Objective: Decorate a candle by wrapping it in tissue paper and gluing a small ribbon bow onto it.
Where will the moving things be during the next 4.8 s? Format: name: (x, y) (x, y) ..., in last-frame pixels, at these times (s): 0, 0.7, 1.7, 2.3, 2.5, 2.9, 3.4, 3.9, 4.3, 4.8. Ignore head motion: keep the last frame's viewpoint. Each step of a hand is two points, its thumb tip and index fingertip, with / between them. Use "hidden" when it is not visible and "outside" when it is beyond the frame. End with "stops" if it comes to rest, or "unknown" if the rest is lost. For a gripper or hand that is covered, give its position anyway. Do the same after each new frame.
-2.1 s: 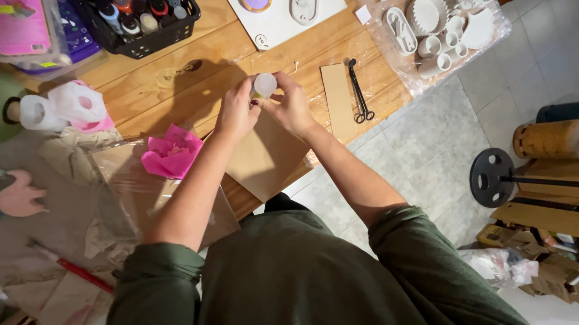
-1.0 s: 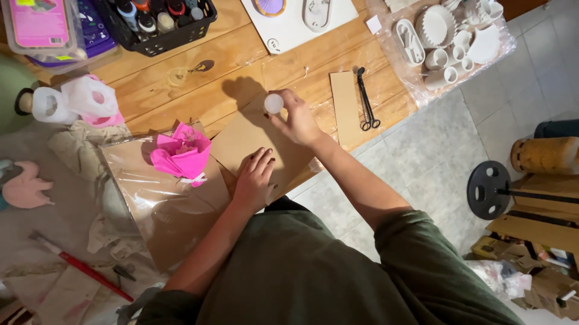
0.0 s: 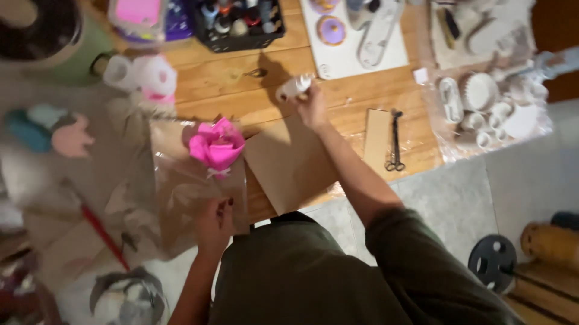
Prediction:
small clear glue bottle: (295, 87) (267, 62) stops
candle wrapped in pink tissue paper: (217, 145) (225, 152) (264, 158) (266, 167) (272, 142) (270, 131) stops
left hand: (230, 207)/(227, 203) (223, 184)/(208, 170) (254, 180)/(251, 169) (260, 192)/(254, 181) (267, 161)/(262, 150) (268, 148)/(264, 140) (257, 156)/(245, 145) (257, 152)/(248, 145) (252, 151)/(241, 141) (248, 141)/(244, 128)
right hand: (288, 98)/(293, 79) (275, 132)/(277, 128) (266, 181)/(275, 159) (274, 191)/(277, 176) (278, 163)/(281, 152) (277, 149)/(279, 139) (283, 153)/(295, 143) (275, 154)/(278, 150) (285, 153)/(295, 144) (290, 150)/(294, 138)

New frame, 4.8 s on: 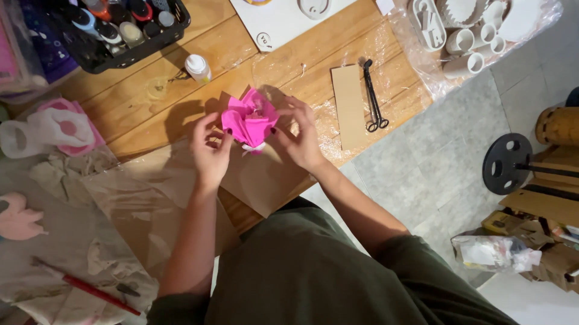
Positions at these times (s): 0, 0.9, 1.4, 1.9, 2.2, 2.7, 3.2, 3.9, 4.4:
square kraft paper sheet: (259, 162) (259, 162) (259, 162) (259, 162) (259, 162) (259, 162) (259, 161) (250, 159) (262, 147)
left hand: (229, 133)/(220, 120) (240, 149)/(235, 148) (247, 150)/(239, 141) (236, 145)/(218, 131) (234, 142)/(228, 126) (233, 142)/(222, 131) (232, 157)/(224, 153) (244, 156)/(241, 149) (231, 152)/(236, 147)
right hand: (276, 133)/(276, 119) (263, 147)/(267, 145) (263, 147)/(262, 142) (271, 144)/(274, 130) (267, 144)/(265, 129) (267, 146)/(266, 133) (310, 163)/(314, 154) (267, 183)/(263, 163) (297, 168)/(307, 141)

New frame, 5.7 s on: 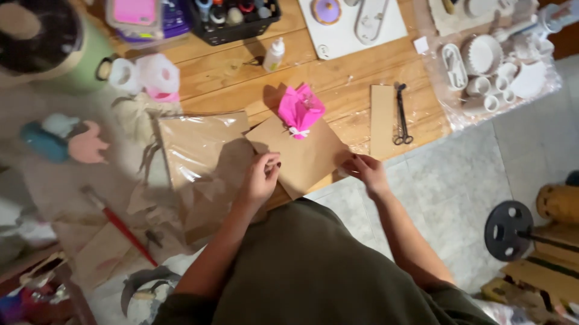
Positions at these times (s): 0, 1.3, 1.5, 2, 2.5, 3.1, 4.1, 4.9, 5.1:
small clear glue bottle: (274, 55) (274, 55) (274, 55) (274, 55) (274, 55) (274, 55) (274, 55) (247, 50) (246, 45)
square kraft paper sheet: (298, 150) (285, 153) (286, 154) (289, 150) (291, 150) (281, 129) stops
tiny glue bottle cap: (349, 79) (349, 79) (349, 79) (349, 79) (349, 79) (349, 79) (315, 68) (326, 79) (326, 80)
left hand: (278, 165)/(278, 156) (280, 138)/(282, 130) (269, 140)/(270, 136) (257, 145)/(254, 139) (272, 151)/(270, 139) (254, 174)/(257, 176) (224, 152)/(224, 151) (247, 57)/(241, 45) (235, 49)/(234, 43)
right hand: (356, 159)/(351, 157) (298, 168)/(296, 147) (296, 169)/(296, 149) (334, 159)/(345, 142) (296, 166)/(303, 142) (341, 164)/(345, 155) (311, 73)/(315, 73) (328, 86)/(332, 84) (329, 93)/(331, 90)

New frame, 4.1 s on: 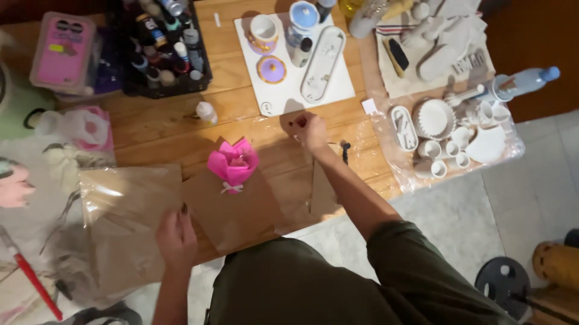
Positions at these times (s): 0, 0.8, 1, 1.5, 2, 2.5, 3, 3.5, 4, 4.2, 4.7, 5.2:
small clear glue bottle: (207, 113) (216, 113) (211, 112) (247, 226) (254, 218) (240, 228) (252, 217) (213, 205) (183, 220) (191, 218) (242, 219) (240, 229)
tiny glue bottle cap: (292, 122) (302, 135) (298, 141) (293, 149) (293, 149) (293, 149) (293, 149) (293, 149) (298, 127) (300, 118) (222, 248) (201, 312)
left hand: (186, 209)/(187, 207) (219, 110)/(213, 98) (204, 105)/(203, 99) (215, 212)/(222, 203) (183, 198)/(186, 191) (197, 210)/(204, 210) (168, 123)/(152, 102) (233, 215)/(228, 199) (208, 221)/(199, 216) (212, 220)/(204, 215) (253, 226)/(242, 213) (248, 236)/(237, 223)
right hand: (293, 120)/(297, 119) (310, 133)/(315, 131) (309, 143)/(312, 140) (263, 235)/(250, 221) (262, 236)/(264, 211) (256, 248)/(241, 227) (259, 243)/(250, 218) (247, 207)/(239, 191) (303, 121)/(308, 118) (306, 117)/(311, 115) (268, 202)/(265, 199) (260, 240)/(257, 237)

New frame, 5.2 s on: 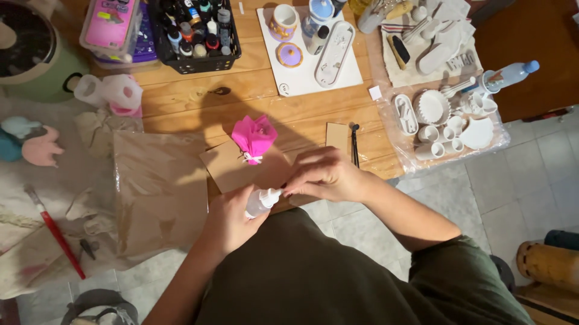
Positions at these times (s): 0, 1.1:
small clear glue bottle: (261, 202) (273, 45)
left hand: (269, 207)/(258, 196) (202, 241)/(200, 235)
right hand: (289, 196)/(287, 192) (269, 56)/(272, 42)

